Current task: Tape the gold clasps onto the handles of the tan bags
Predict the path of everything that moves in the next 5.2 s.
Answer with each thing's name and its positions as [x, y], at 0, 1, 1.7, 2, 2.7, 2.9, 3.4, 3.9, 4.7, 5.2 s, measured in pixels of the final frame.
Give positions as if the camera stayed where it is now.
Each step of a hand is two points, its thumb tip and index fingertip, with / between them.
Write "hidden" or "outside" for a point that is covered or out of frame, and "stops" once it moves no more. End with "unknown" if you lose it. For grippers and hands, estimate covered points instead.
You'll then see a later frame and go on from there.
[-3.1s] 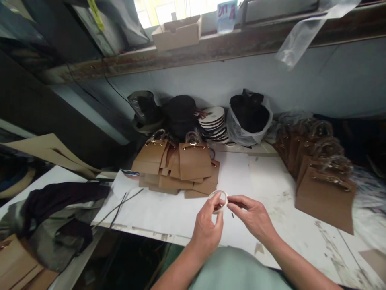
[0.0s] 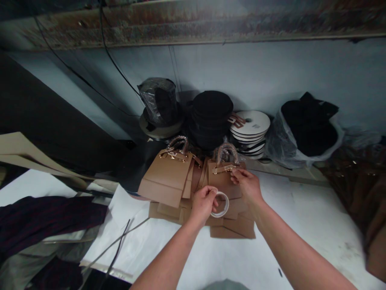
white tape roll: [219, 205] [215, 205] [227, 245] [241, 256] [241, 223] [242, 227] [227, 211] [224, 209] [222, 210] [225, 209]
tan bag panel with gold clasp: [226, 182] [226, 182] [269, 216] [318, 268] [319, 253] stops
left hand: [217, 189]/[218, 194] [213, 189]/[215, 194] [227, 224]/[225, 225] [243, 253]/[239, 239] [247, 234]/[252, 229] [246, 225]/[247, 230] [226, 194]/[225, 199] [224, 194]/[223, 198] [222, 194]/[222, 199] [226, 197]/[225, 197]
right hand: [232, 169]/[232, 171] [229, 167]/[232, 170] [273, 192]/[273, 197] [305, 230]/[311, 239] [254, 234]/[254, 239] [251, 225]/[252, 232] [239, 174]/[238, 178] [234, 172]/[234, 174] [234, 171]/[234, 177] [228, 171]/[229, 177]

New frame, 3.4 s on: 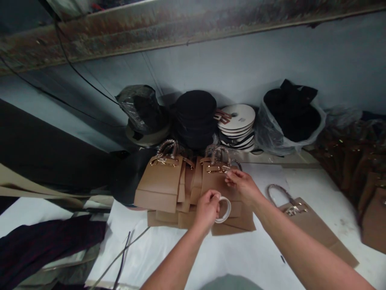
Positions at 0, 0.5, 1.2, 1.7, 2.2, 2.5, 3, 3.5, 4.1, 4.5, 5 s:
white tape roll: [222, 209] [219, 208] [217, 209] [220, 208] [264, 279] [271, 273] [252, 259] [234, 229] [212, 202] stops
tan bag panel with gold clasp: [220, 184] [220, 184] [220, 184] [220, 181] [274, 216] [321, 247] [310, 236] stops
left hand: [219, 193]/[220, 198] [217, 192]/[218, 197] [216, 193]/[217, 198] [219, 196]/[219, 196] [263, 272]/[251, 233] [271, 284]/[260, 238] [251, 264]/[249, 229] [236, 225]/[239, 230] [208, 186]/[209, 191] [208, 185]/[209, 190] [211, 190]/[210, 186]
right hand: [229, 172]/[229, 174] [225, 169]/[226, 171] [225, 169]/[227, 174] [220, 168]/[222, 174] unknown

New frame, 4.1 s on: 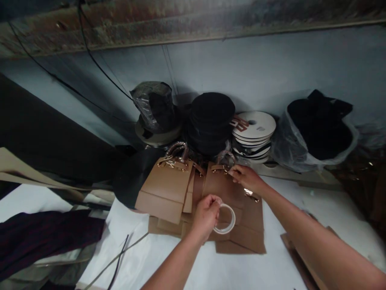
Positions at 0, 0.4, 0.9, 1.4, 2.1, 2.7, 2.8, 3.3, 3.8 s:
white tape roll: [224, 219] [223, 216] [227, 218] [237, 235] [234, 256] [166, 213] [164, 211] [158, 211] [153, 212]
left hand: [221, 199]/[220, 205] [220, 198]/[219, 203] [224, 205]/[223, 200] [240, 235]/[232, 205] [227, 223]/[224, 226] [162, 196]/[164, 199] [160, 195]/[163, 197] [156, 197]/[160, 198] [150, 197]/[155, 198]
right hand: [230, 172]/[231, 176] [227, 170]/[228, 171] [228, 175]/[227, 175] [246, 227]/[248, 233] [233, 234]/[238, 241] [158, 181]/[161, 184] [160, 175]/[163, 178] [162, 167]/[166, 169] [163, 171]/[165, 173]

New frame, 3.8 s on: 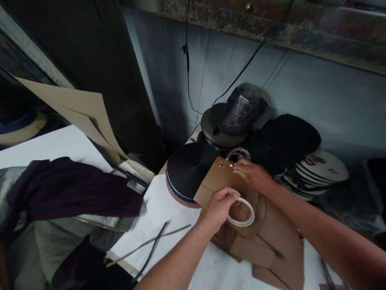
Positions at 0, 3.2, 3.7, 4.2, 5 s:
white tape roll: [241, 212] hidden hidden outside outside
tan bag panel with gold clasp: [218, 183] outside outside hidden hidden
right hand: [234, 171]/[231, 173] outside unknown

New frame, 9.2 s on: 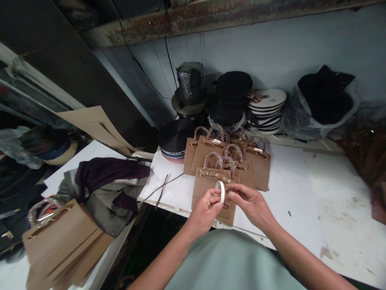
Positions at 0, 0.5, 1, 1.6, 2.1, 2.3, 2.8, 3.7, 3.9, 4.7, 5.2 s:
white tape roll: [220, 193] [237, 201] [246, 202] [248, 206] [239, 194] [238, 194] [244, 203] [200, 184] [200, 184] [196, 182] [196, 183]
left hand: [225, 204]/[224, 195] [246, 218]/[243, 192] [259, 220]/[250, 189] [262, 225]/[254, 192] [249, 212]/[247, 184] [249, 211]/[247, 184] [248, 208]/[254, 208] [203, 176]/[207, 176] [201, 174]/[207, 172] [198, 175]/[201, 177] [199, 174]/[204, 175]
right hand: [231, 194]/[227, 189] [244, 196]/[239, 193] [259, 215]/[250, 212] [263, 224]/[257, 224] [254, 207]/[251, 208] [251, 206]/[252, 211] [260, 206]/[263, 213] [212, 175]/[212, 179] [211, 171]/[211, 175] [209, 169]/[210, 173] [208, 170]/[211, 173]

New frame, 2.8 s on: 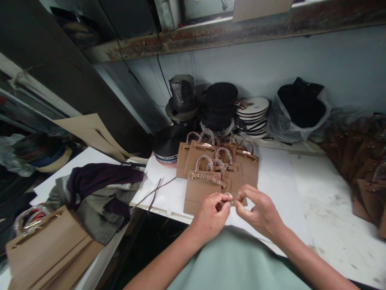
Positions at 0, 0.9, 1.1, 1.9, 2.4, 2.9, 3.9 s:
white tape roll: [226, 200] [190, 186] [191, 186] [186, 184] [187, 185] [176, 191] [171, 206]
tan bag panel with gold clasp: [204, 192] [204, 192] [204, 192] [204, 192] [204, 192] [204, 192] [228, 203]
tan bag panel with gold clasp: [222, 212] [222, 212] [222, 212] [222, 212] [222, 212] [222, 212] [191, 201]
left hand: [229, 204]/[236, 204] [193, 178]/[197, 179] [191, 176]/[198, 174] [189, 177]/[191, 179] [189, 177]/[194, 177] [180, 185]/[181, 189] [175, 194]/[174, 196]
right hand: [240, 201]/[242, 207] [201, 177]/[202, 181] [201, 174]/[202, 177] stops

